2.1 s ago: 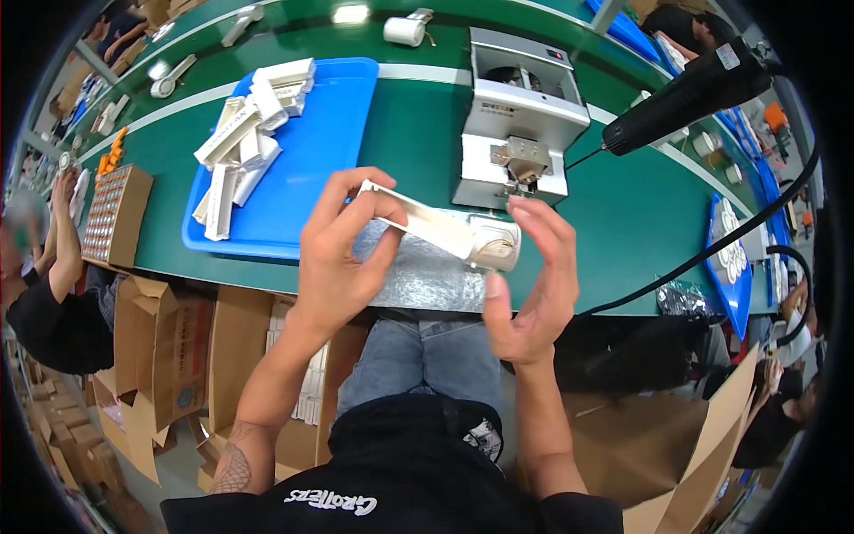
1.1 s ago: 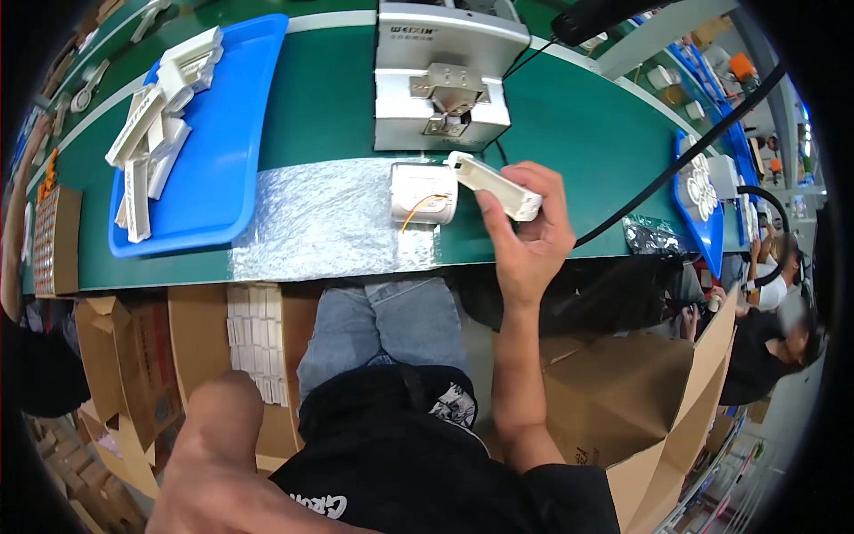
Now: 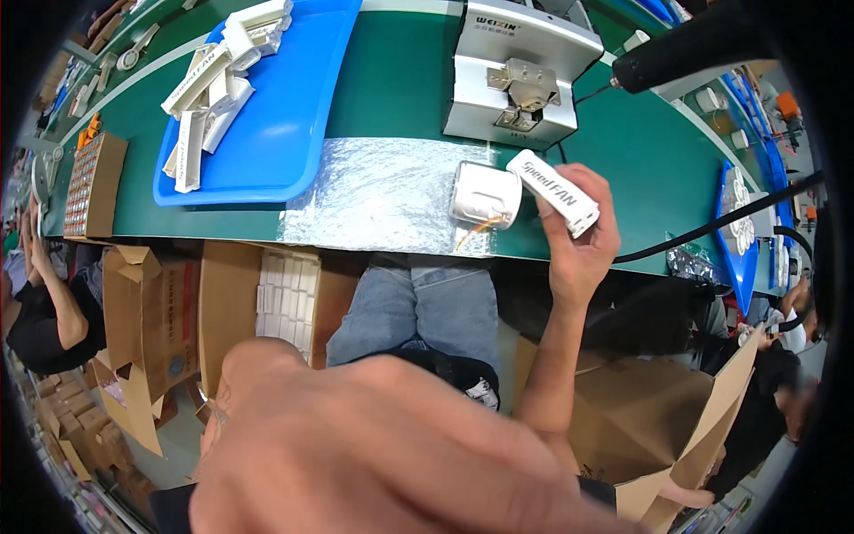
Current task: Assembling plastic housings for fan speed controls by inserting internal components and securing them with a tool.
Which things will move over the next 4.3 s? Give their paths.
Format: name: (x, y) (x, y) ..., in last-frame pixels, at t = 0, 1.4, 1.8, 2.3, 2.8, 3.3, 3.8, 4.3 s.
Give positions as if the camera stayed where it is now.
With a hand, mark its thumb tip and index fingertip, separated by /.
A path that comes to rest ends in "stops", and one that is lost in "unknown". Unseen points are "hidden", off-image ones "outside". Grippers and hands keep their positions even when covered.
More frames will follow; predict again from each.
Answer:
white Speed FAN handle housing: (552, 191) (569, 197) (527, 177) (585, 174) (599, 206) (588, 202) (605, 196) (605, 190)
white cylindrical fan head with wires: (486, 195) (463, 213) (462, 223) (468, 197) (474, 187) (465, 185) stops
left hand: (499, 380)/(549, 352) (452, 247)/(476, 181) (456, 247)/(447, 176) (465, 241)/(442, 175) (483, 233)/(492, 161) (460, 223)/(463, 145) (493, 215)/(499, 190) (490, 210)/(501, 201)
right hand: (534, 200)/(560, 171) (578, 196)/(584, 169) (522, 189)/(544, 142) (572, 173)/(595, 142) (590, 205)/(620, 183) (590, 203)/(610, 182) (601, 195)/(635, 176) (617, 180)/(622, 171)

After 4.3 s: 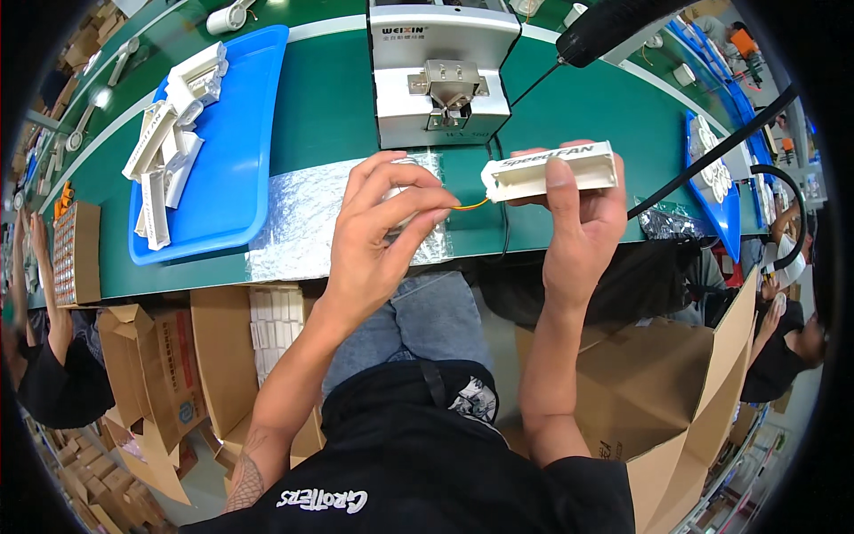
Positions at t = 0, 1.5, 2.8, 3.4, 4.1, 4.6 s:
white Speed FAN handle housing: (550, 171) (466, 186) (455, 174) (424, 181) (438, 163) (408, 136)
white cylindrical fan head with wires: (407, 203) (408, 214) (409, 218) (394, 225) (415, 208) (398, 187)
black electric screwdriver: (614, 24) (614, 24) (614, 24) outside (650, 63) outside
left hand: (439, 215)/(448, 204) (430, 243)/(426, 167) (429, 235)/(413, 177) (412, 252)/(405, 179) (429, 233)/(417, 164) (418, 211)/(391, 146)
right hand: (560, 159)/(566, 148) (453, 207)/(460, 155) (450, 250)/(450, 223) outside (752, 76)/outside unknown

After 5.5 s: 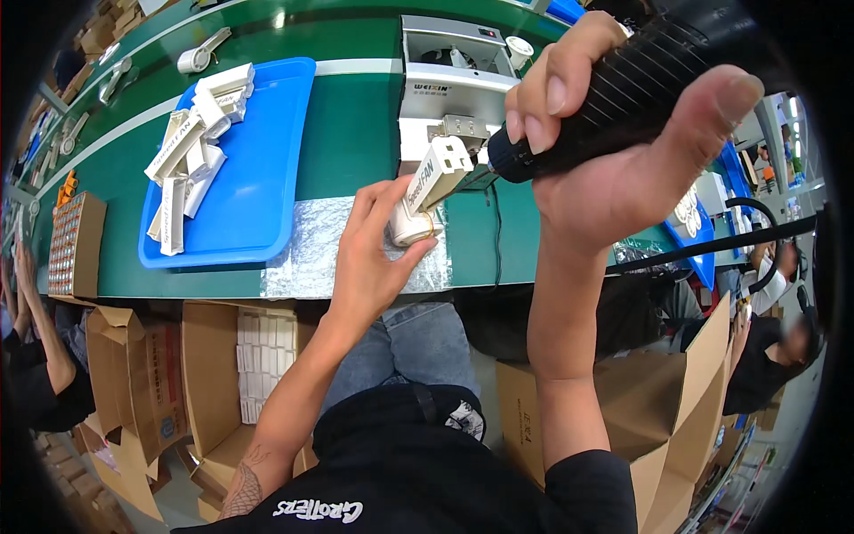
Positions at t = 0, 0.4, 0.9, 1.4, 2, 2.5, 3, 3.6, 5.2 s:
white Speed FAN handle housing: (436, 175) (419, 184) (402, 187) (421, 179) (436, 175) (435, 176) (431, 176) (417, 175) (328, 150)
white cylindrical fan head with wires: (412, 224) (407, 227) (397, 228) (408, 223) (410, 224) (412, 225) (410, 223) (407, 221) (355, 207)
black electric screwdriver: (627, 93) (534, 93) (522, 88) (561, 43) (633, 99) (600, 90) (581, 89) (560, 52) (679, 168)
left hand: (427, 241)/(414, 178) (424, 246)/(407, 185) (410, 243)/(396, 185) (422, 243)/(403, 183) (425, 246)/(406, 178) (426, 246)/(408, 180) (426, 246)/(408, 182) (424, 240)/(403, 180) (381, 242)/(352, 154)
right hand: (758, 135)/(563, 65) (650, 29)/(574, 0) (580, 20)/outside outside unknown

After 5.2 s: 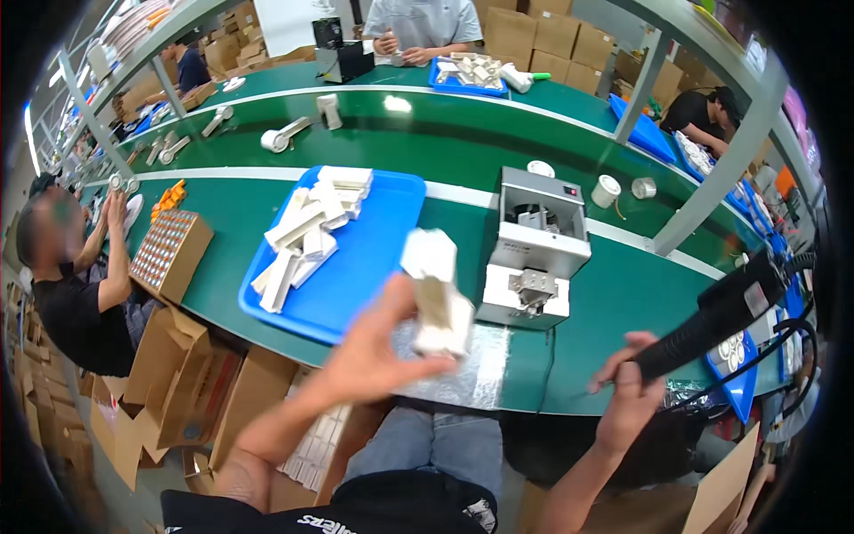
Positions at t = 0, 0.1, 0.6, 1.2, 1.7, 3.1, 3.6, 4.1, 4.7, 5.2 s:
white Speed FAN handle housing: (431, 276) (427, 161) (448, 127) (452, 151) stops
white cylindrical fan head with wires: (443, 328) (439, 218) (425, 152) stops
black electric screwdriver: (707, 320) (671, 228) stops
white Speed FAN handle housing: (346, 176) (346, 176) (344, 179) (342, 182) (355, 163) (445, 331) (459, 316) (480, 323) (534, 347) (524, 359)
white cylindrical fan head with wires: (540, 170) (540, 170) (540, 170) (542, 168) hidden (507, 358) (495, 364) (497, 372) (501, 372) (498, 365)
left hand: (457, 361)/(451, 289) (445, 248)/(431, 185) (421, 144)/(410, 113) (350, 197)/(350, 167) (337, 170)/(341, 150) (446, 325)/(463, 314) (465, 319)/(468, 291) (491, 338)/(486, 296) (498, 382)/(510, 339) (496, 387)/(508, 329)
right hand: (635, 368)/(646, 326) (581, 399)/(597, 364) (627, 236)/(616, 228) (544, 182)/(548, 156) (709, 415)/(733, 333) (501, 389)/(502, 379) (484, 365)/(492, 360) (488, 367)/(495, 362) (517, 362)/(536, 326) (516, 368)/(531, 332)

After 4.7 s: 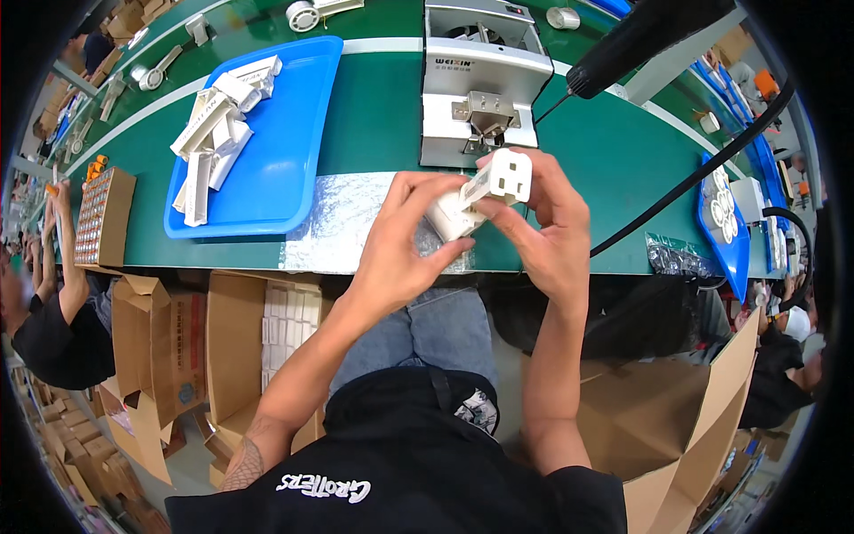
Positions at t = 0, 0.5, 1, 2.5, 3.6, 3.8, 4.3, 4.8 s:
black electric screwdriver: (640, 43) (640, 43) (640, 43) (640, 43) (640, 43) (660, 45) (667, 47) (579, 34)
white Speed FAN handle housing: (494, 182) (486, 200) (488, 192) (510, 201) (513, 216) (487, 196) (450, 160) (447, 163)
white cylindrical fan head with wires: (452, 216) (452, 210) (462, 222) (469, 227) (475, 241) (452, 229) (435, 201) (432, 204)
left hand: (460, 239)/(462, 181) (458, 245)/(458, 169) (474, 253)/(470, 178) (484, 242)/(480, 191) (486, 263)/(488, 202) (468, 252)/(464, 188) (441, 230)/(431, 173) (445, 230)/(431, 169)
right hand: (476, 206)/(491, 157) (477, 216)/(487, 165) (478, 218)/(477, 167) (501, 234)/(525, 213) (648, 95)/(656, 93) (649, 45)/(639, 22) unknown

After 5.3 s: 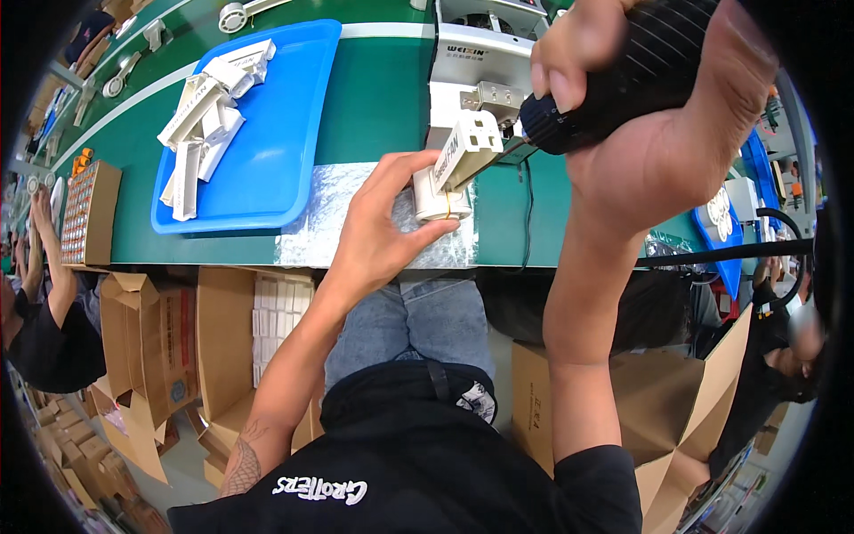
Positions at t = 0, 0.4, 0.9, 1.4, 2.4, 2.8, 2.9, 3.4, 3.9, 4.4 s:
black electric screwdriver: (627, 77) (647, 76) (644, 46) (606, 37) (601, 82) (734, 99) (688, 58) (616, 42) (649, 87) (621, 75)
white Speed FAN handle housing: (466, 151) (483, 162) (443, 150) (449, 152) (461, 150) (466, 149) (458, 149) (458, 150) (465, 144) (470, 145)

